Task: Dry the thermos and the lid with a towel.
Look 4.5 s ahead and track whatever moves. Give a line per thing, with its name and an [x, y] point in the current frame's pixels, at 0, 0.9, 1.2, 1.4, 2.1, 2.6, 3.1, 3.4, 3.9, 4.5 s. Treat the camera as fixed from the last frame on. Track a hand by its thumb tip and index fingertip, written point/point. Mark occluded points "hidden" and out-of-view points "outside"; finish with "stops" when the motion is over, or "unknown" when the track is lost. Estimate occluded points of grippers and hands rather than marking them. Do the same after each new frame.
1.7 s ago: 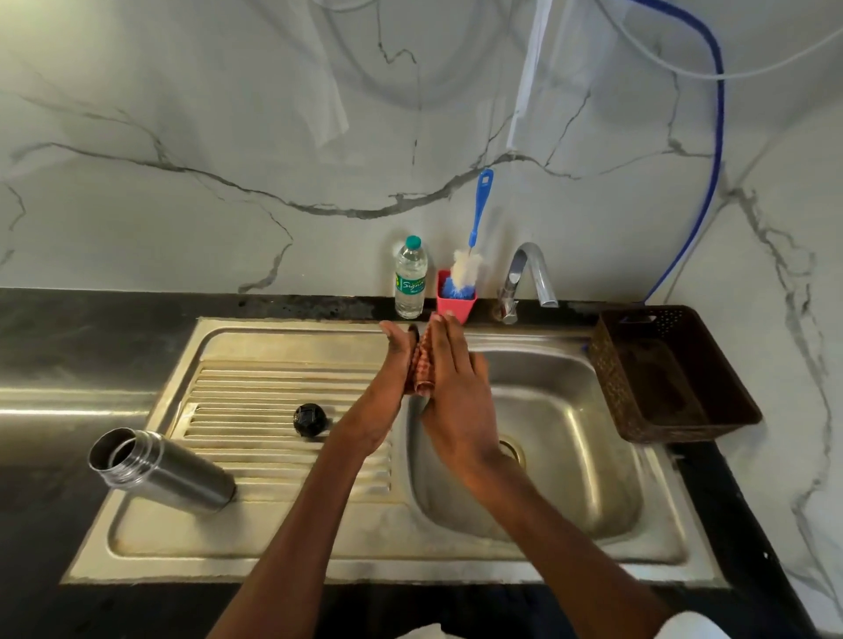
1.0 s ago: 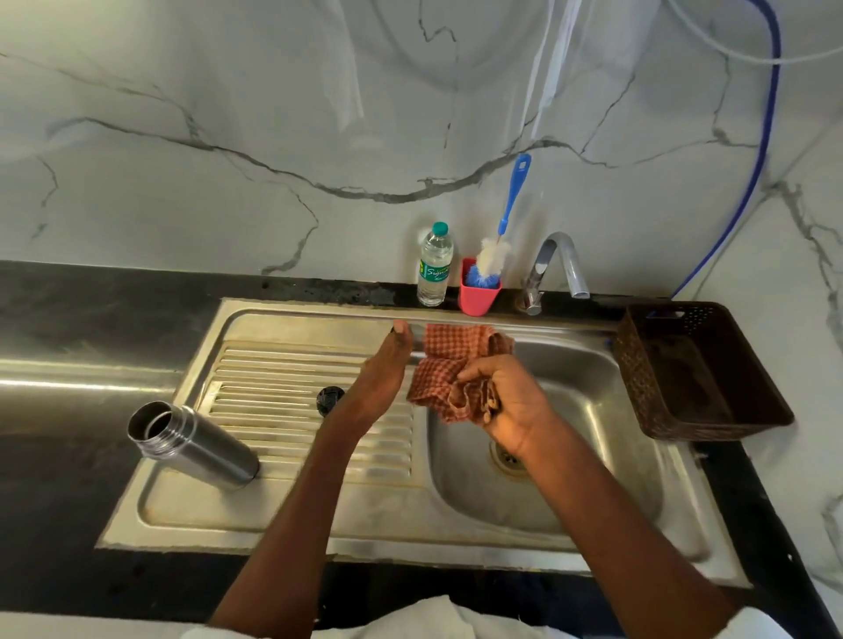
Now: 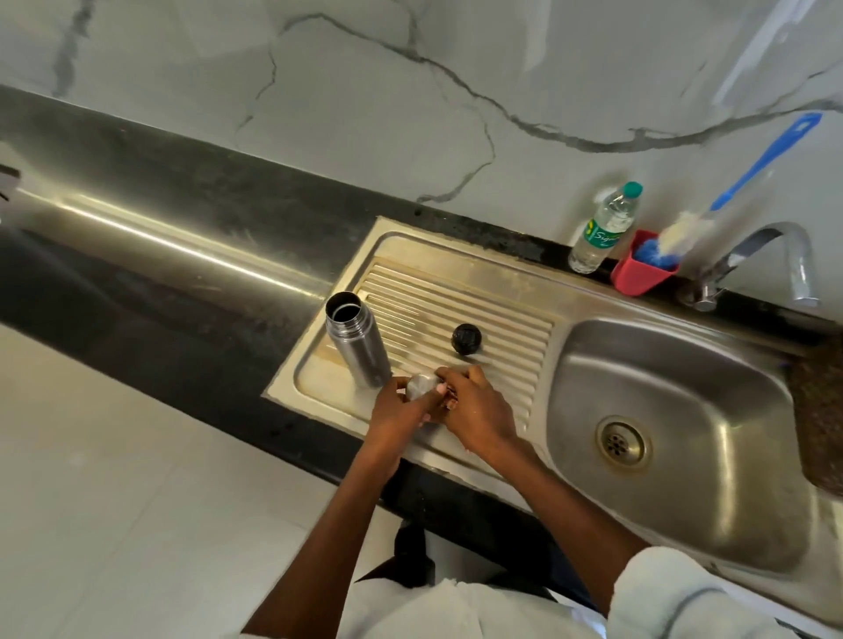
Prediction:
black thermos stopper: [466, 339] [466, 339] [466, 339] [466, 339] [525, 334] [641, 342] [646, 366] [670, 375] [667, 358] [661, 349]
red checkered towel: [445, 401] [486, 415] [498, 406] [515, 392] [620, 359] [709, 399] [764, 385] [754, 377] [701, 383] [695, 362]
left hand: [444, 385]/[427, 382] [454, 402]/[426, 368] [448, 418]/[411, 373] [470, 402]/[436, 359] [548, 351]/[520, 336] [666, 364]/[631, 334] [654, 387]/[650, 357] [693, 391]/[657, 368] [670, 369]/[673, 352] [654, 361]/[663, 336]
right hand: [433, 410]/[437, 370] [477, 398]/[484, 363] [495, 397]/[505, 380] [512, 386]/[506, 380] [615, 345]/[625, 343] [707, 387]/[722, 386] [775, 375]/[792, 365] [763, 369]/[773, 354] [704, 415]/[714, 348] [701, 387]/[699, 330]

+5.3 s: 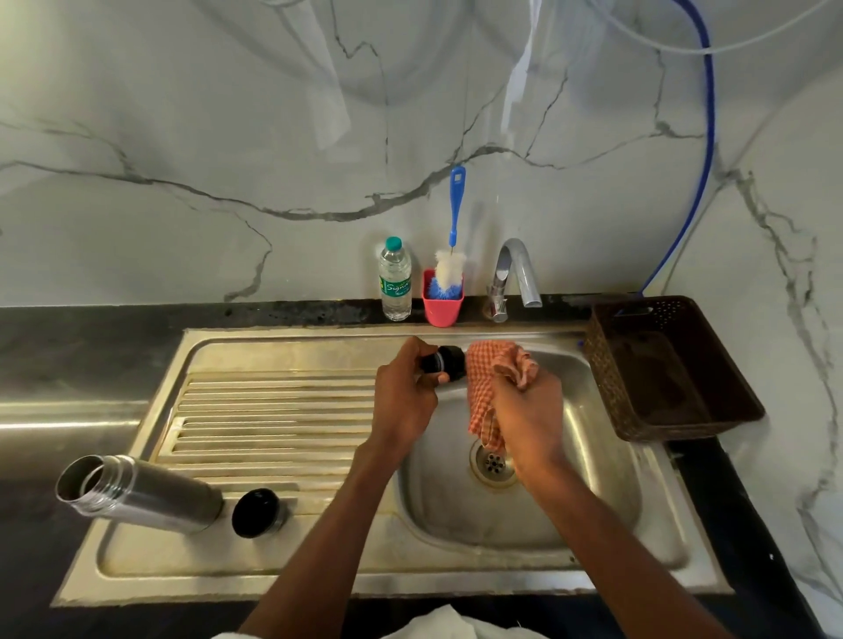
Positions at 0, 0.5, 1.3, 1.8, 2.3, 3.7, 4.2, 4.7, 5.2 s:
black thermos stopper: [445, 364] [451, 374] [443, 359] [441, 359] [460, 360] [451, 360] [452, 368] [430, 343] [439, 353]
red checkered towel: [495, 386] [467, 371] [462, 374] [460, 365] [487, 368] [471, 376] [461, 360] [465, 393] [461, 366]
left hand: [433, 378]/[433, 357] [445, 384]/[443, 361] [438, 378]/[442, 369] [452, 374]/[460, 355] [452, 371]/[457, 361] [443, 366]/[448, 355] [447, 376]/[439, 353] [419, 365]/[419, 337] [434, 366]/[442, 349]
right hand: [498, 375]/[490, 367] [473, 388]/[457, 345] [468, 396]/[468, 327] [461, 384]/[448, 320] [484, 376]/[490, 305] [482, 401]/[476, 334] [467, 373]/[451, 343] [458, 396]/[443, 374] [460, 389]/[461, 315]

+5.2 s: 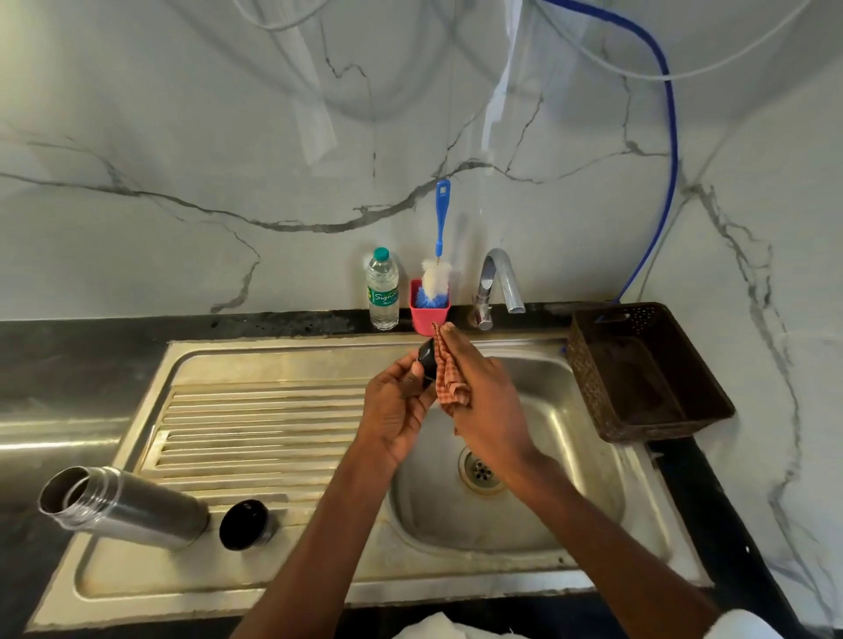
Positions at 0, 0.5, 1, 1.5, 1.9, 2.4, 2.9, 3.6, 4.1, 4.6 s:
black thermos stopper: [428, 358] [425, 352] [428, 375] [430, 375] [433, 376] [412, 381] [425, 343] [423, 362] [435, 366] [416, 364]
red checkered towel: [449, 370] [446, 363] [459, 392] [467, 397] [465, 382] [438, 383] [453, 373] [446, 383] [455, 396] [452, 409]
left hand: [423, 371]/[430, 355] [422, 376]/[435, 357] [423, 394]/[430, 380] [411, 377]/[420, 378] [417, 392]/[429, 379] [401, 383]/[413, 378] [412, 360]/[403, 337] [411, 372]/[394, 365] [420, 380]/[405, 359] [407, 382]/[398, 363]
right hand: [449, 392]/[449, 321] [442, 379]/[447, 317] [465, 404]/[451, 349] [479, 407]/[452, 349] [459, 360]/[438, 351] [445, 397]/[415, 345] [444, 372]/[431, 346] [440, 370]/[426, 344] [454, 377]/[442, 364] [450, 400]/[441, 388]

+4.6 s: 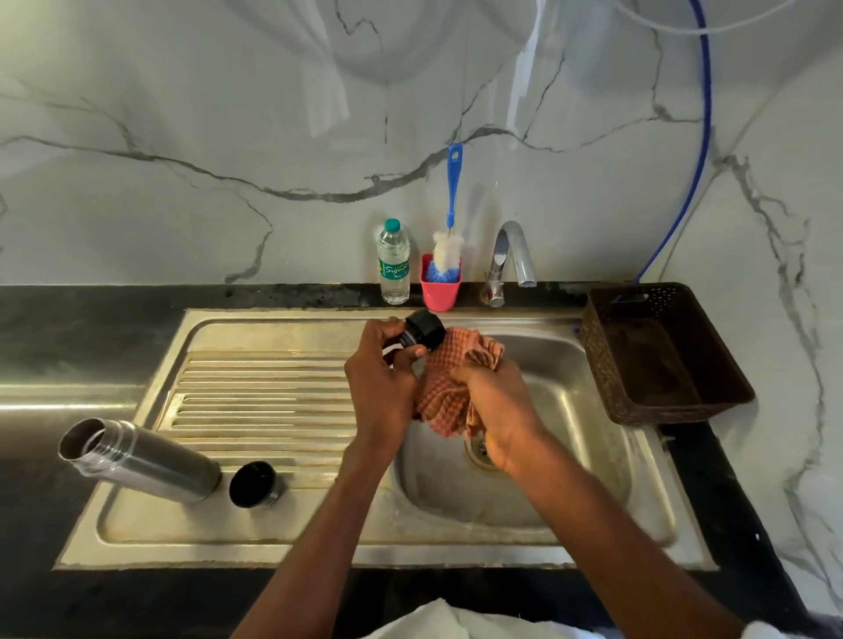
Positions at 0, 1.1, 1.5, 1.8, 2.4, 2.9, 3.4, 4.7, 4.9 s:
black thermos stopper: [420, 332] [422, 325] [405, 371] [354, 392] [324, 435] [333, 451] stops
red checkered towel: [456, 379] [452, 360] [460, 390] [427, 424] [395, 447] [403, 446] [452, 409] [629, 343] [651, 360]
left hand: [412, 351]/[403, 332] [408, 346]/[401, 321] [391, 383]/[400, 367] [356, 411]/[354, 391] [343, 446]/[318, 421] [344, 463]/[313, 432] [429, 394]/[441, 401] [573, 342]/[574, 330] [519, 368]/[534, 347]
right hand: [454, 371]/[446, 358] [439, 341]/[424, 326] [461, 395]/[451, 383] [419, 422]/[411, 412] [385, 445]/[382, 436] [391, 432]/[399, 419] [463, 390]/[465, 378] [632, 351]/[646, 342] [593, 340]/[589, 340]

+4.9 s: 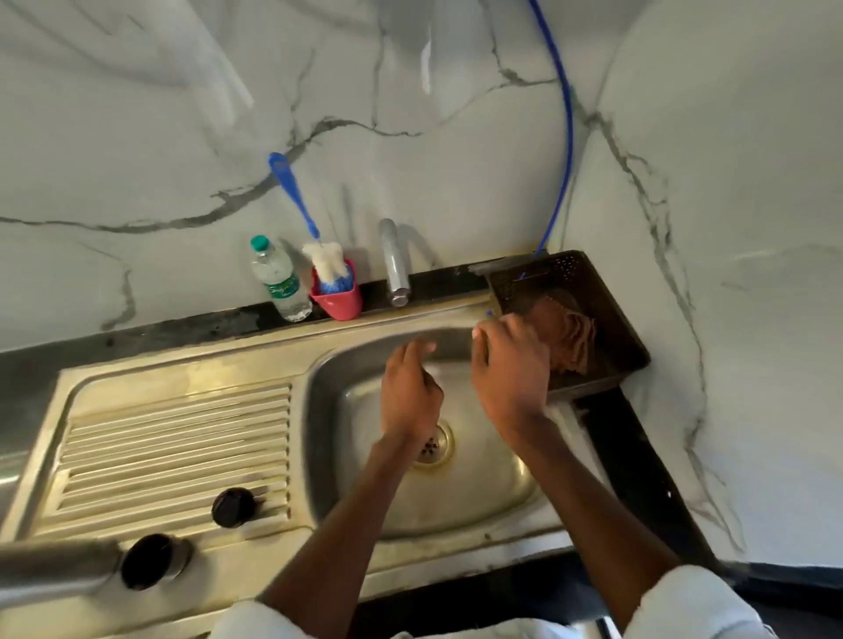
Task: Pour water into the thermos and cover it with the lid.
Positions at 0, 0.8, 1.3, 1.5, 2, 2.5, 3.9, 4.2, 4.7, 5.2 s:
clear plastic water bottle with green label: [281, 282] [281, 282] [281, 282] [281, 282] [263, 283] [249, 361] [293, 525] [295, 533] [294, 541] [289, 528]
teal bottle cap: [259, 244] [259, 244] [259, 244] [259, 244] [243, 256] [260, 305] [234, 526] [206, 551] [268, 561] [268, 560]
left hand: [419, 375]/[432, 350] [256, 414]/[239, 389] [231, 411]/[219, 377] [257, 408]/[229, 376] [256, 408]/[230, 378] [197, 375]/[214, 371] [261, 513]/[244, 518] [198, 523]/[205, 545] [257, 555]/[257, 549] [282, 556]/[270, 509]
right hand: [482, 337]/[481, 336] [314, 413]/[315, 393] [255, 369]/[283, 331] [237, 312]/[282, 269] [235, 287]/[266, 261] [212, 342]/[257, 314] [273, 558]/[278, 501] [270, 568]/[281, 514] [242, 571]/[269, 510] [220, 536]/[265, 477]

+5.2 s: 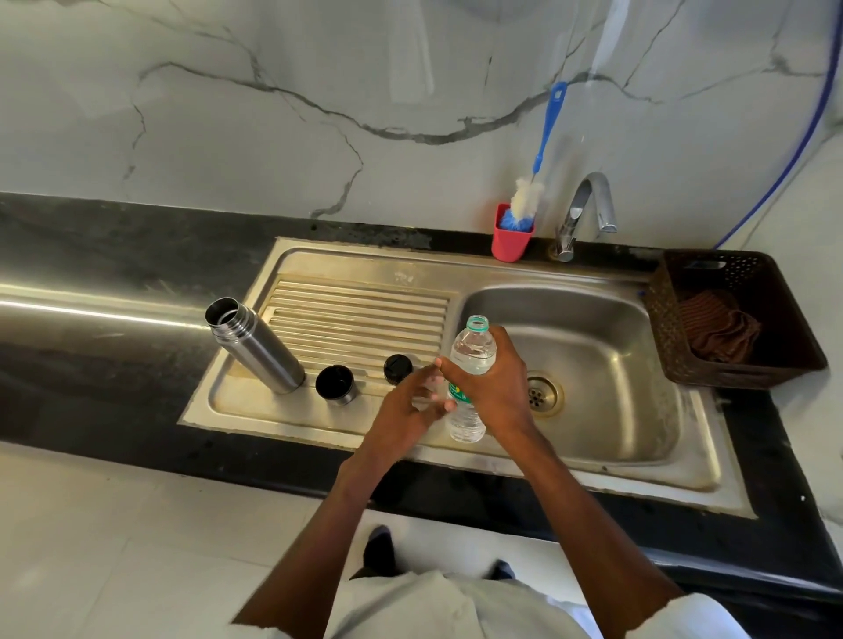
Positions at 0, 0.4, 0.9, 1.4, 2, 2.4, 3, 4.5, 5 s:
steel thermos: [258, 347] [258, 347] [258, 347] [262, 343] [377, 267] [481, 260] [499, 244] [493, 253] [495, 254]
clear plastic water bottle with green label: [469, 382] [460, 340] [406, 331] [359, 325] [449, 287] [550, 257] [600, 216] [613, 202] [622, 199]
left hand: [457, 402]/[443, 372] [467, 407]/[457, 363] [276, 376]/[272, 379] [287, 347]/[252, 327] [399, 286]/[366, 253] [499, 284]/[476, 245] [515, 269]/[492, 235] [508, 277]/[485, 241] [510, 279]/[486, 238]
right hand: [436, 359]/[470, 334] [424, 340]/[460, 313] [367, 326]/[401, 300] [317, 323]/[352, 294] [407, 276]/[454, 249] [511, 247]/[551, 224] [564, 235]/[583, 175] [590, 228]/[594, 163] [603, 229]/[600, 161]

